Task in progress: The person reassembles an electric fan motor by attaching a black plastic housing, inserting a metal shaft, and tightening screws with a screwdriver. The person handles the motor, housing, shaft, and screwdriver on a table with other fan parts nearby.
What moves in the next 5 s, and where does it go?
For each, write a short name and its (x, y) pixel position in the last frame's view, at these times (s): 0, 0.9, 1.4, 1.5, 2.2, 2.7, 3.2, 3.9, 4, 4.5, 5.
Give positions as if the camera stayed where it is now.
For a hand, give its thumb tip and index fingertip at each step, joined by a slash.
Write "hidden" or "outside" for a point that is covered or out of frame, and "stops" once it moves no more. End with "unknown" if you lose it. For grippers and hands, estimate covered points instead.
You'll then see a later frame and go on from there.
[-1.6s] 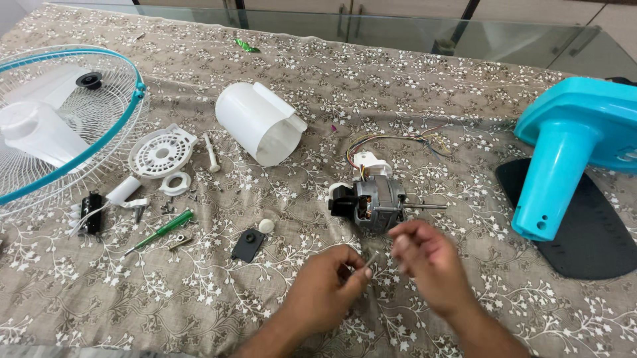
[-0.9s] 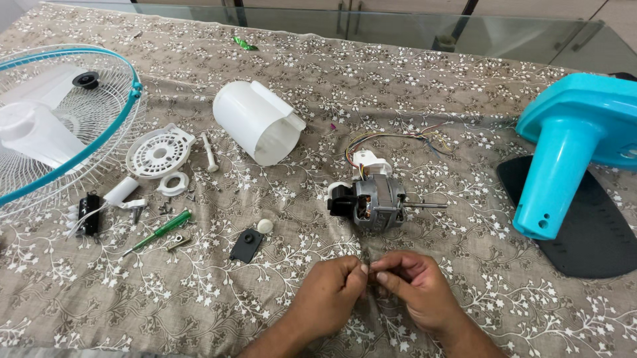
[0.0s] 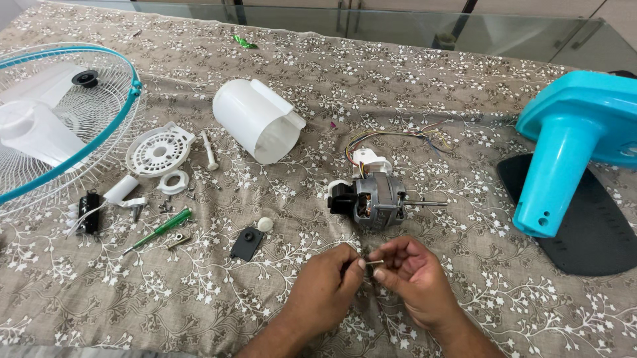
grey metal fan motor with shaft: (377, 199) (377, 199) (377, 199) (377, 199) (377, 199) (377, 199) (377, 199) (377, 199) (380, 197) (371, 189) (351, 170)
long thin metal screw: (374, 263) (374, 263) (372, 265) (372, 265) (371, 265) (377, 268) (382, 260) (401, 239) (402, 238) (406, 237) (400, 191)
left hand: (362, 265)/(355, 273) (366, 272)/(360, 268) (364, 273)/(359, 269) (364, 271)/(359, 268) (361, 271)/(356, 265) (365, 272)/(363, 260) (331, 247)/(339, 249) (357, 236)/(322, 172) (366, 239)/(346, 165) (373, 224)/(337, 183) (353, 195)/(320, 175)
right hand: (382, 271)/(386, 256) (385, 261)/(387, 255) (383, 268)/(390, 255) (382, 271)/(391, 253) (384, 266)/(389, 255) (393, 264)/(386, 279) (394, 265)/(391, 259) (414, 245)/(414, 238) (416, 245)/(417, 238) (421, 244)/(420, 236) (413, 191)/(413, 185)

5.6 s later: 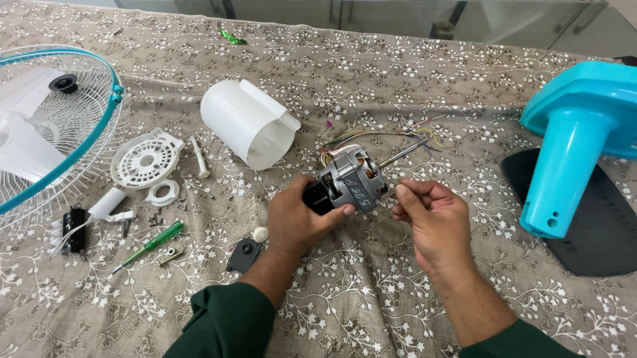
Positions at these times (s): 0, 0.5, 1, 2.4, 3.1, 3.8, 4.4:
grey metal fan motor with shaft: (351, 182) (353, 183) (359, 190) (366, 201) (367, 204) stops
long thin metal screw: (392, 194) (392, 197) (388, 206) (388, 227) hidden hidden hidden
left hand: (353, 210)/(316, 186) (355, 211)/(319, 187) (363, 221)/(321, 194) (367, 237)/(327, 194) (357, 243)/(320, 184) (330, 241)/(306, 194) (228, 228)/(233, 216)
right hand: (402, 191)/(403, 185) (402, 196)/(405, 190) (395, 210)/(397, 202) (389, 234)/(386, 230) (387, 235)/(386, 232) (386, 236)/(387, 233) (394, 237)/(396, 228)

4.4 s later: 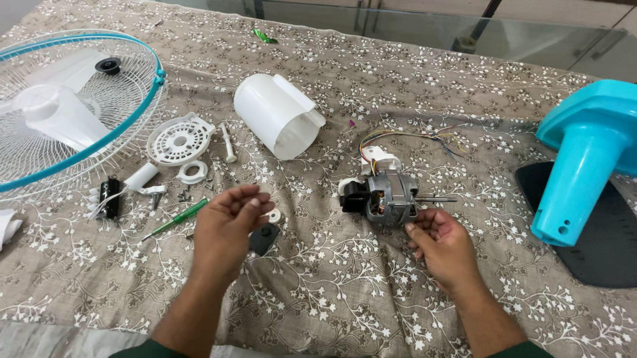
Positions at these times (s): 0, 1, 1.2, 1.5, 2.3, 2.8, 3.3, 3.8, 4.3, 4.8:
green-handled screwdriver: (178, 219) (174, 219) (169, 219) (239, 215) (434, 233) (446, 225) (433, 231) (428, 229) stops
left hand: (254, 204)/(259, 194) (170, 230)/(160, 219) (160, 226)/(157, 223) (228, 217)/(231, 217) (405, 256)/(414, 207) (386, 235)/(393, 163) (385, 226)/(388, 154) (386, 225)/(386, 155) stops
right hand: (408, 229)/(410, 221) (418, 225)/(423, 217) (423, 225)/(427, 217) (436, 223)/(436, 217) (436, 244)/(441, 226) (447, 231)/(446, 219) (427, 236)/(428, 224) stops

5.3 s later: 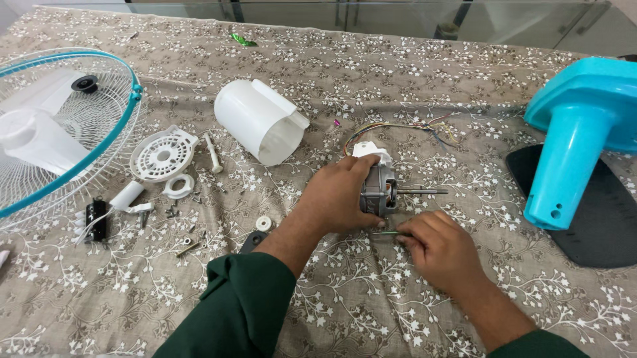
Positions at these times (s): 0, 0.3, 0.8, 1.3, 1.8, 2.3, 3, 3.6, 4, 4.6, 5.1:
green-handled screwdriver: (404, 234) (419, 228) (420, 225) (420, 226) (420, 227) (423, 229) (422, 228) (420, 225) (416, 228) stops
left hand: (377, 228)/(371, 154) (378, 228)/(373, 154) (380, 228)/(373, 155) (380, 229)/(373, 154) (380, 230)/(373, 155) (368, 233)/(375, 156) (366, 231)/(374, 156) stops
right hand: (402, 239)/(406, 231) (415, 232)/(419, 223) (418, 230)/(422, 221) (417, 232)/(422, 224) (416, 233)/(421, 224) (418, 233)/(425, 223) (418, 232)/(424, 223) (415, 233)/(421, 222) (413, 230)/(420, 228) (411, 223)/(416, 222) (415, 229)/(418, 222)

